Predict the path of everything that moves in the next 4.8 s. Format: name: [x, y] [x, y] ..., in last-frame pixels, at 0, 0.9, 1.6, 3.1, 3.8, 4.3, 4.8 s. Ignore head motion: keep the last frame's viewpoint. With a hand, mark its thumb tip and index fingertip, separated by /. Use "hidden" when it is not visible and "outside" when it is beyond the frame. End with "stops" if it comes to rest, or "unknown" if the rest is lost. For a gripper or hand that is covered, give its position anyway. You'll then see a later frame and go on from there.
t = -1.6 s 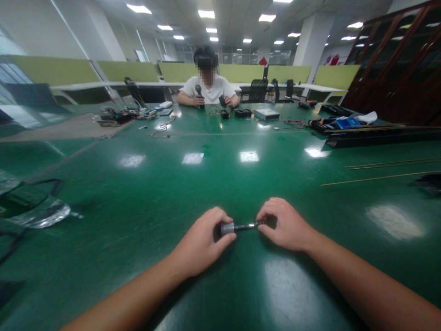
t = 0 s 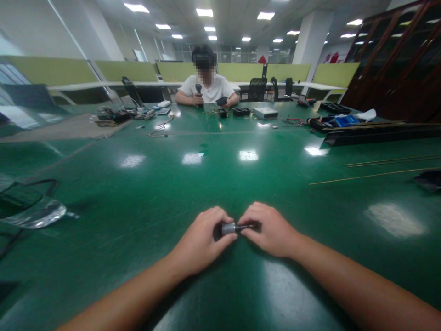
right hand: [243, 232]/[240, 229] [244, 232]/[243, 230] [246, 231]/[245, 230] [253, 227]/[250, 225] [249, 228]/[247, 226] [245, 234]/[241, 229] [243, 236]/[241, 232]

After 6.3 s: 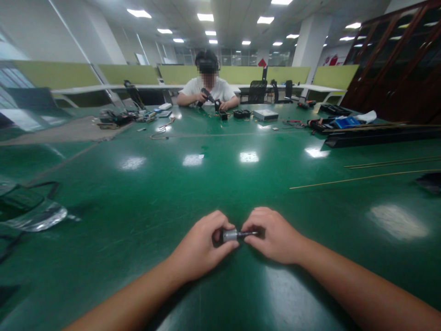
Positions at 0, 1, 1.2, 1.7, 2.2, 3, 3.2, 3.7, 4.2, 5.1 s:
right hand: [247, 239]/[245, 237] [251, 238]/[247, 235] [251, 239]/[247, 236] [255, 236]/[250, 234] [260, 228]/[255, 227] [243, 236]/[240, 232] [241, 239]/[237, 230] [242, 247]/[241, 233] [243, 238]/[241, 235] [244, 238]/[242, 235]

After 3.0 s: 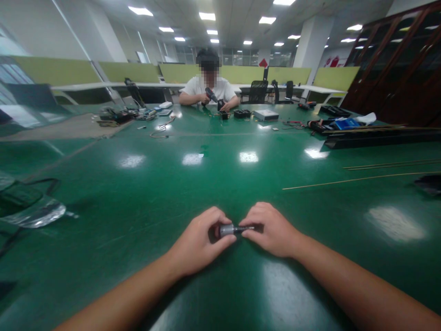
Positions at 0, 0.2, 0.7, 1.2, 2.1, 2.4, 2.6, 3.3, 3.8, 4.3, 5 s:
right hand: [242, 235]/[239, 230] [239, 238]/[235, 229] [240, 246]/[239, 231] [242, 237]/[239, 233] [242, 237]/[241, 234] [243, 238]/[241, 235] [243, 238]/[241, 235] [250, 237]/[249, 235] [253, 237]/[252, 234] [259, 234]/[258, 232] [244, 237]/[244, 236]

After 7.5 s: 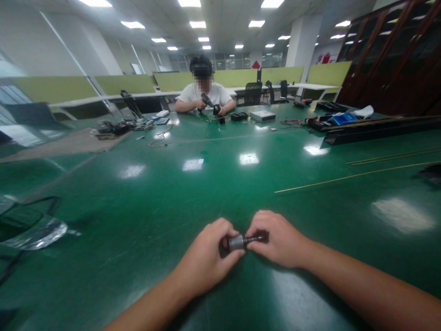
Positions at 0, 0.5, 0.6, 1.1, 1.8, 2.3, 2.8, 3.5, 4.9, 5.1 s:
right hand: [250, 246]/[249, 243] [251, 247]/[251, 243] [251, 246]/[251, 243] [252, 240]/[252, 239] [257, 237]/[256, 236] [262, 233]/[261, 232] [247, 250]/[244, 242] [250, 247]/[246, 242] stops

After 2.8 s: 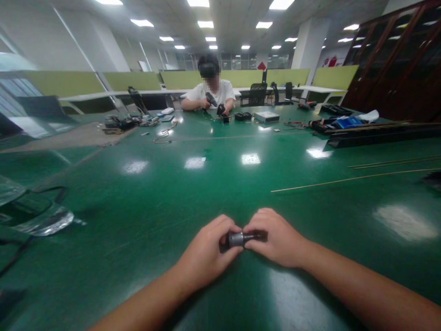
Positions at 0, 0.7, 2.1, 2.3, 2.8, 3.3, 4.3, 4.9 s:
right hand: [246, 246]/[243, 238] [249, 244]/[245, 238] [249, 243]/[248, 240] [249, 242]/[248, 241] [250, 241]/[249, 238] [253, 239]/[251, 238] [258, 236]/[257, 235] [265, 232]/[263, 230]

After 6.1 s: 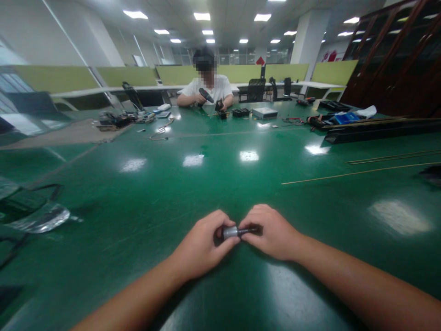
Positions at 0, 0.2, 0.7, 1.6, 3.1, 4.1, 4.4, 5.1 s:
right hand: [243, 237]/[241, 234] [243, 237]/[241, 234] [245, 237]/[243, 234] [248, 236]/[245, 234] [255, 234]/[252, 233] [264, 226]/[261, 225] [266, 227]/[264, 226] [245, 237]/[241, 234]

